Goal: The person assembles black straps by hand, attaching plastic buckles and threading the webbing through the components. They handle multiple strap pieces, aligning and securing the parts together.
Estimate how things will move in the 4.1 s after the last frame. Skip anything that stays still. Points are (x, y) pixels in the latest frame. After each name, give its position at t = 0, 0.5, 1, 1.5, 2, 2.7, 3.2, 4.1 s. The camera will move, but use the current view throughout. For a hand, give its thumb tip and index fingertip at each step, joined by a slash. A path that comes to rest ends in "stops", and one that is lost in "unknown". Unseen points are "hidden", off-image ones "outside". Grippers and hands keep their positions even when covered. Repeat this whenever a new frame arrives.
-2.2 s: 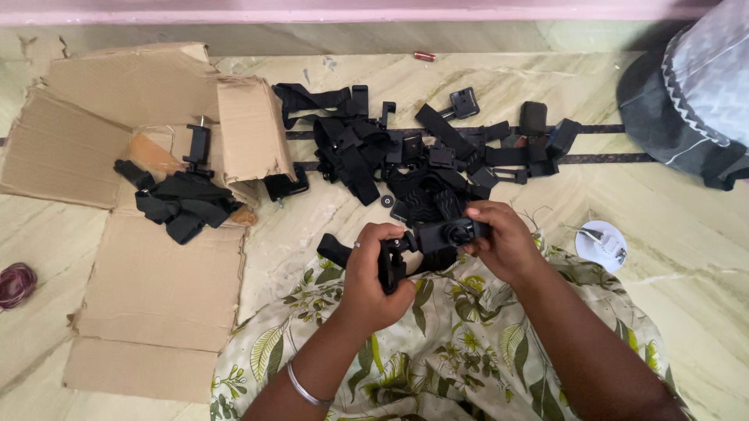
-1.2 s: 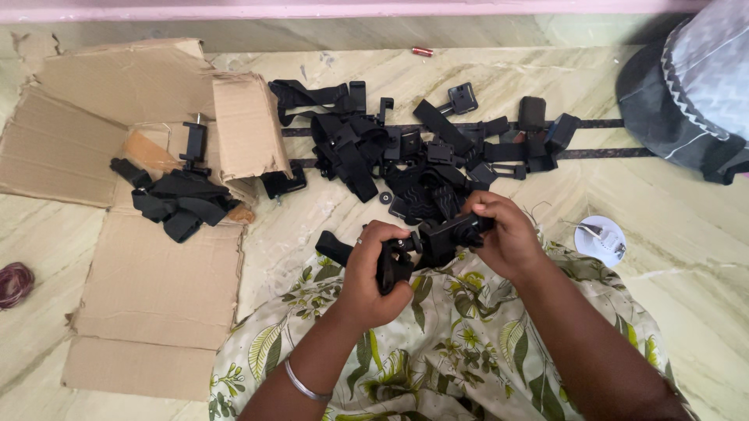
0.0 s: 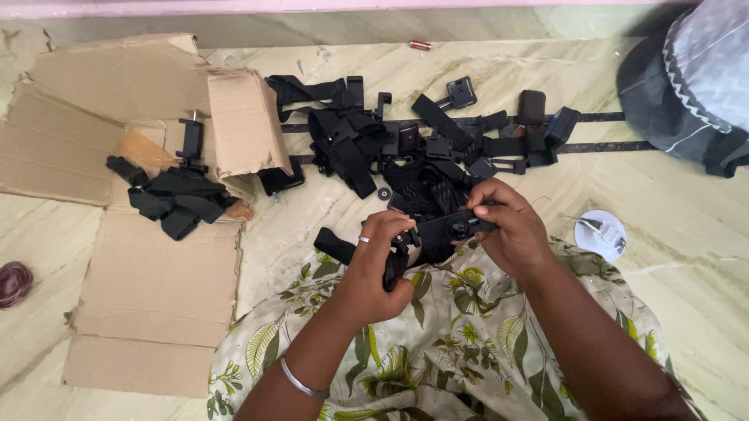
left hand: (399, 277)/(412, 224) (391, 266)/(408, 231) (390, 267)/(408, 225) (382, 262)/(399, 225) (387, 266)/(412, 222) (390, 267)/(408, 220) (387, 265)/(408, 227) (386, 267)/(398, 246)
right hand: (480, 208)/(478, 203) (482, 231)/(465, 204) (468, 213)/(460, 189) (478, 229)/(461, 197) (475, 216)/(472, 185) (475, 207)/(459, 204) (469, 205)/(467, 198) (477, 202)/(486, 198)

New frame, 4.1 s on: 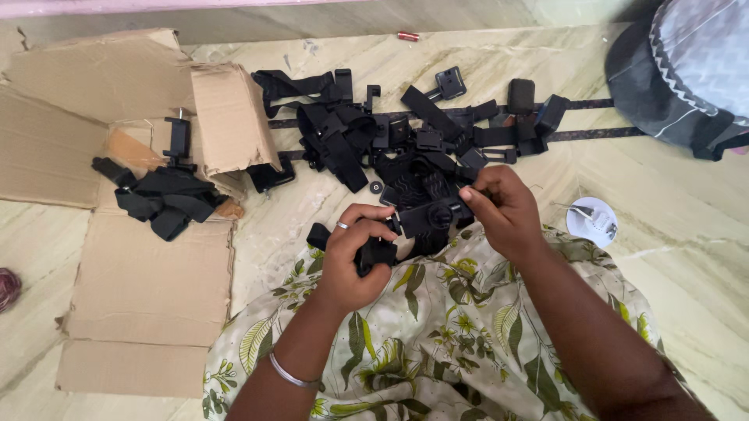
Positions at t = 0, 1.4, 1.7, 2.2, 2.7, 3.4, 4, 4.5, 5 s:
black plastic phone clamp: (435, 215) (439, 216) (433, 212) (436, 206) (438, 209) (438, 223) (420, 221) (422, 227) (414, 228)
black head strap with mount: (376, 251) (372, 250) (375, 253) (374, 250) (373, 250) (373, 252) (370, 265) (379, 278) (383, 276)
left hand: (377, 260)/(388, 239) (368, 256)/(378, 231) (379, 259)/(389, 240) (368, 260)/(380, 229) (370, 260)/(383, 229) (369, 261)/(383, 225) (365, 252)/(369, 198) (385, 256)/(388, 218) (393, 248)/(381, 218)
right hand: (466, 193)/(475, 188) (467, 223)/(466, 202) (463, 192)/(467, 218) (461, 224)/(465, 185) (471, 208)/(468, 175) (459, 218)/(461, 200) (445, 223)/(427, 196) (433, 232)/(432, 193) (433, 220)/(419, 180)

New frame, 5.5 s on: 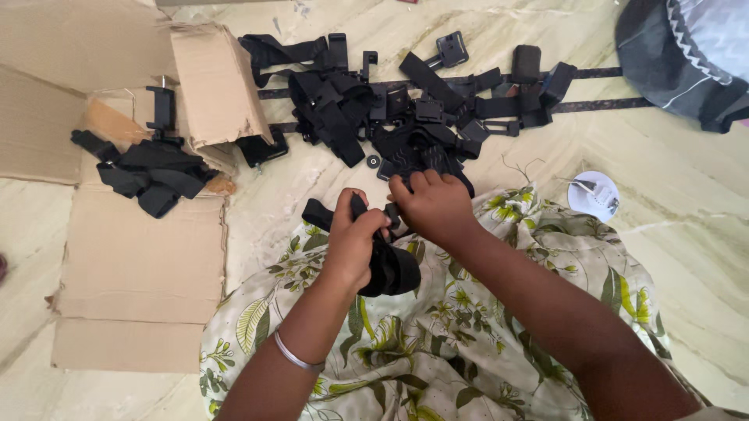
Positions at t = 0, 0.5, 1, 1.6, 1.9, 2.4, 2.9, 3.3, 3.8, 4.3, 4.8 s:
black plastic phone clamp: (399, 216) (396, 211) (398, 214) (394, 215) (395, 217) (395, 220) (404, 231) (415, 225) (406, 227) (412, 217) (410, 227)
black head strap with mount: (389, 262) (384, 255) (386, 257) (380, 255) (367, 260) (379, 246) (380, 245) (386, 242) (375, 219) (376, 219) (380, 225)
left hand: (382, 214)/(371, 201) (381, 213)/(367, 198) (373, 210)/(364, 207) (373, 205)/(366, 203) (371, 211)/(364, 208) (371, 216)/(362, 199) (381, 228)/(375, 204) (392, 219)/(381, 183) (392, 200)/(380, 192) (390, 213)/(382, 184) (383, 214)/(383, 199)
right hand: (398, 199)/(399, 183) (402, 196)/(400, 175) (393, 192)/(406, 194) (403, 216)/(401, 198) (405, 207)/(407, 203) (408, 212)/(403, 203) (410, 237)/(406, 219) (422, 219)/(426, 213) (405, 223)/(411, 210) (418, 212)/(419, 197) (419, 230)/(415, 204)

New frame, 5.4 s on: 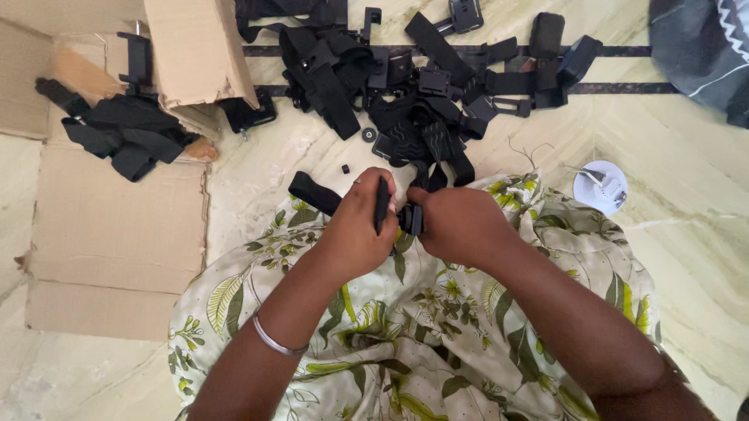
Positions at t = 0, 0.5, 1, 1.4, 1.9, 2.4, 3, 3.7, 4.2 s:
black plastic phone clamp: (417, 220) (419, 217) (422, 160) (493, 128) (571, 130) (649, 87) (588, 96) (528, 123) hidden
black head strap with mount: (383, 208) (384, 220) (365, 194) (412, 187) (424, 228) (460, 176) (425, 168) (436, 180) (407, 230)
left hand: (391, 207)/(389, 188) (395, 219)/(396, 195) (374, 178)/(345, 156) (434, 244)/(386, 172) (409, 214)/(427, 176) (366, 197)/(394, 169) (336, 164)/(341, 144) (402, 173)/(406, 147) (432, 196)/(434, 174)
right hand: (427, 227)/(415, 205) (425, 224)/(417, 204) (448, 176)/(437, 121) (495, 126)/(523, 89) (581, 115)/(614, 83) (684, 68)/(696, 62) (638, 64)/(628, 72) (562, 85)/(562, 91) (428, 183)/(430, 171)

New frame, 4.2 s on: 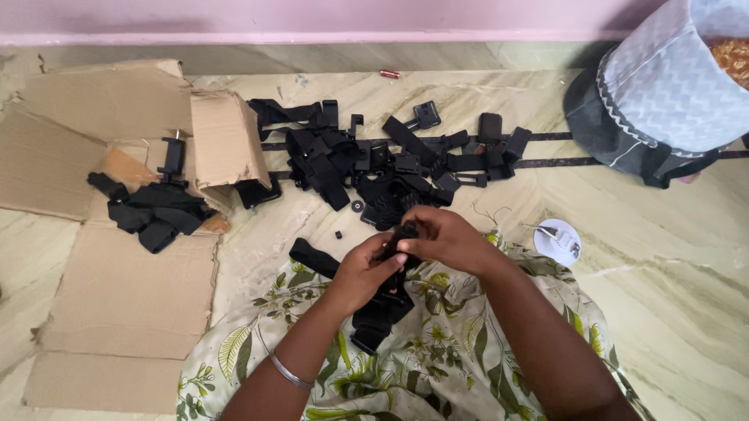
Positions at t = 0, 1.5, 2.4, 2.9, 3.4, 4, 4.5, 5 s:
left hand: (405, 256)/(408, 239) (394, 259)/(394, 249) (394, 256)/(395, 246) (390, 249)/(389, 251) (391, 252)/(390, 248) (390, 249)/(390, 247) (393, 248)/(393, 242) (388, 250)/(387, 246)
right hand: (401, 245)/(402, 235) (400, 248)/(408, 233) (404, 243)/(403, 238) (406, 240)/(409, 230) (403, 240)/(402, 220) (399, 233)/(410, 229) (404, 239)/(398, 228) (405, 234)/(400, 224)

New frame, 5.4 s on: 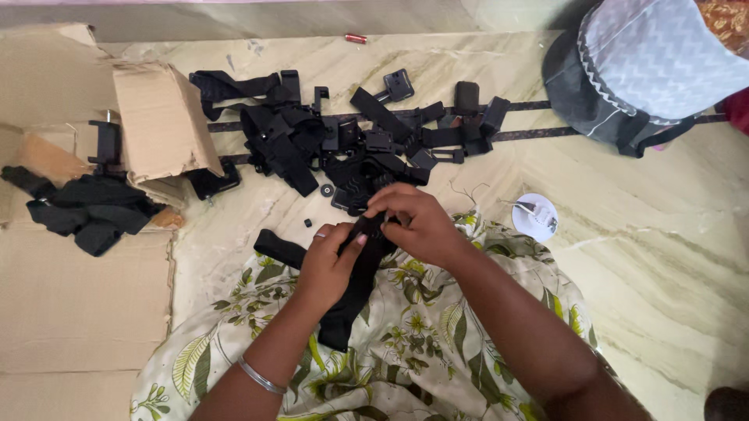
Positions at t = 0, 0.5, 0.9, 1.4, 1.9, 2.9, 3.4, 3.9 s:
right hand: (378, 225)/(371, 214) (383, 215)/(378, 191) (391, 224)/(375, 216) (376, 226)/(371, 207) (386, 224)/(376, 208) (377, 218)/(388, 214) (380, 211)/(371, 188) (385, 206)/(375, 184)

